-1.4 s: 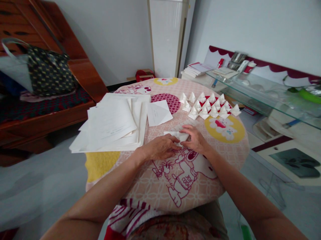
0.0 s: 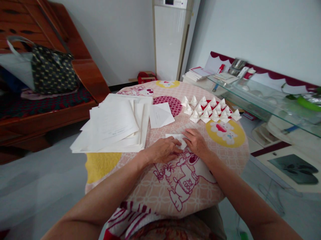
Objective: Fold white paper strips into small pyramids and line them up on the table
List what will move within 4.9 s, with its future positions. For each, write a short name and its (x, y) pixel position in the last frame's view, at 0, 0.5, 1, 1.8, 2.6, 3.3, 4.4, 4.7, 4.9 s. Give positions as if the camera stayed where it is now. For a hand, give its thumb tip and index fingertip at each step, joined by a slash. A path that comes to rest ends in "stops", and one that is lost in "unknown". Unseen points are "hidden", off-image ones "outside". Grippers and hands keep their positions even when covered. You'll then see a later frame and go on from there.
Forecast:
left hand: (177, 157)/(182, 156) (177, 156)/(182, 155) (177, 157)/(182, 156) (177, 157)/(182, 155) (174, 144)/(177, 145) (174, 138)/(173, 134) (181, 145)/(180, 144) stops
right hand: (184, 138)/(180, 134) (185, 137)/(183, 141) (194, 137)/(186, 133) (194, 137)/(187, 135) (181, 142)/(177, 143) (180, 144)/(182, 136) (189, 132)/(187, 139) (186, 135)/(189, 141) (186, 136)/(187, 141)

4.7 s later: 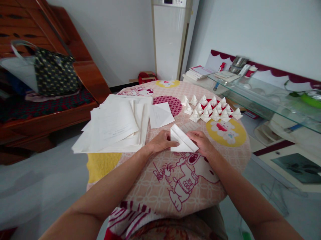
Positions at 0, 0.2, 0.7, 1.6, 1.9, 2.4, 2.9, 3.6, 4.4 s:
left hand: (180, 146)/(179, 144) (180, 147)/(180, 144) (179, 145)/(177, 145) (174, 138)/(166, 142) (177, 146)/(179, 149) (176, 147)/(180, 148) (175, 148)/(175, 151) (174, 144)/(175, 144) (175, 144)/(176, 142)
right hand: (186, 135)/(188, 141) (186, 135)/(186, 141) (185, 138)/(181, 131) (183, 136)/(186, 137) (181, 134)/(184, 136) (183, 136)/(181, 139) (182, 140)/(180, 141) (187, 140)/(184, 144) (187, 135)/(187, 136)

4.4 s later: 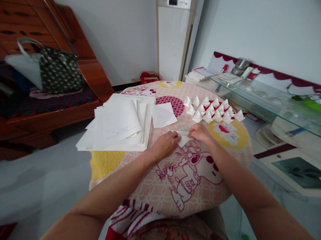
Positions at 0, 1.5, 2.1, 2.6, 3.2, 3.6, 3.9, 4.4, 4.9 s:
folded white paper: (183, 137) (177, 137) (179, 137) (180, 130) (178, 133) (178, 135) stops
left hand: (177, 144)/(178, 142) (166, 135)/(172, 131) (173, 138)/(175, 132) (174, 131)/(173, 130) (170, 142)/(176, 140) (171, 138)/(172, 140) (168, 138)/(171, 138) (171, 135)/(169, 137) (171, 136)/(169, 137)
right hand: (189, 136)/(189, 137) (180, 138)/(181, 138) (182, 138)/(182, 138) (189, 129)/(189, 129) (185, 142)/(178, 142) (186, 139)/(185, 141) stops

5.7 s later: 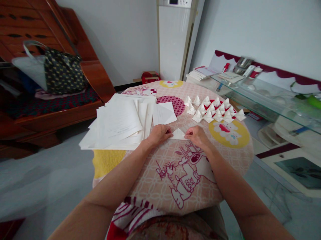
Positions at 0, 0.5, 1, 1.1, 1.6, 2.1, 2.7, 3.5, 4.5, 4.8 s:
folded white paper: (179, 135) (178, 135) (178, 135) (179, 135) (179, 133) (180, 134) (178, 135) (180, 126) (175, 126) (176, 125)
left hand: (171, 135)/(169, 136) (171, 135)/(169, 136) (170, 135)/(172, 134) (170, 135)/(175, 135) (174, 136)/(174, 137) (174, 137)/(175, 137) (163, 138)/(172, 134) (169, 118)/(170, 117) (177, 121)/(173, 118) (173, 115)/(176, 118)
right hand: (185, 136)/(186, 138) (186, 135)/(185, 134) (186, 135)/(184, 135) (185, 135)/(183, 137) (181, 138)/(183, 137) (187, 139)/(186, 137) (194, 139)/(193, 139) (180, 126)/(183, 125) (178, 122)/(179, 125) (179, 121)/(181, 126)

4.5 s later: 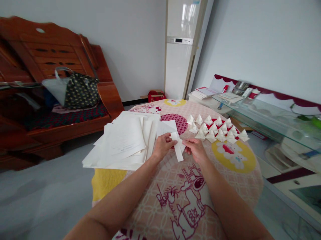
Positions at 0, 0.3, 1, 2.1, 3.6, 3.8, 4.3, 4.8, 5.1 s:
folded white paper: (179, 146) (179, 145) (180, 145) (176, 140) (179, 150) stops
left hand: (180, 141)/(177, 137) (176, 136)/(179, 138) (178, 139)/(179, 138) (174, 134)/(174, 140) (182, 146)/(179, 143) (184, 148)/(179, 144) (182, 146)/(178, 147) (182, 141)/(178, 146) (182, 142)/(177, 148)

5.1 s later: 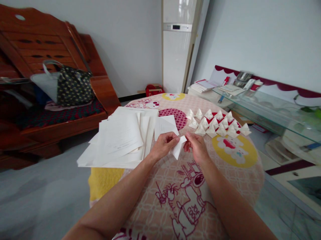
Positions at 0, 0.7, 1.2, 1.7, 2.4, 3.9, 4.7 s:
folded white paper: (179, 147) (184, 140) (174, 135) (178, 144) (179, 146) stops
left hand: (181, 138)/(176, 144) (180, 142)/(178, 143) (170, 136)/(171, 135) (180, 146)/(179, 142) (184, 144)/(178, 139) (181, 143)/(177, 145) (184, 145)/(180, 142)
right hand: (185, 134)/(185, 144) (192, 130)/(194, 138) (185, 136)/(185, 140) (183, 138)/(181, 137) (183, 138)/(184, 141) (182, 140)/(183, 143) (183, 141)/(184, 144)

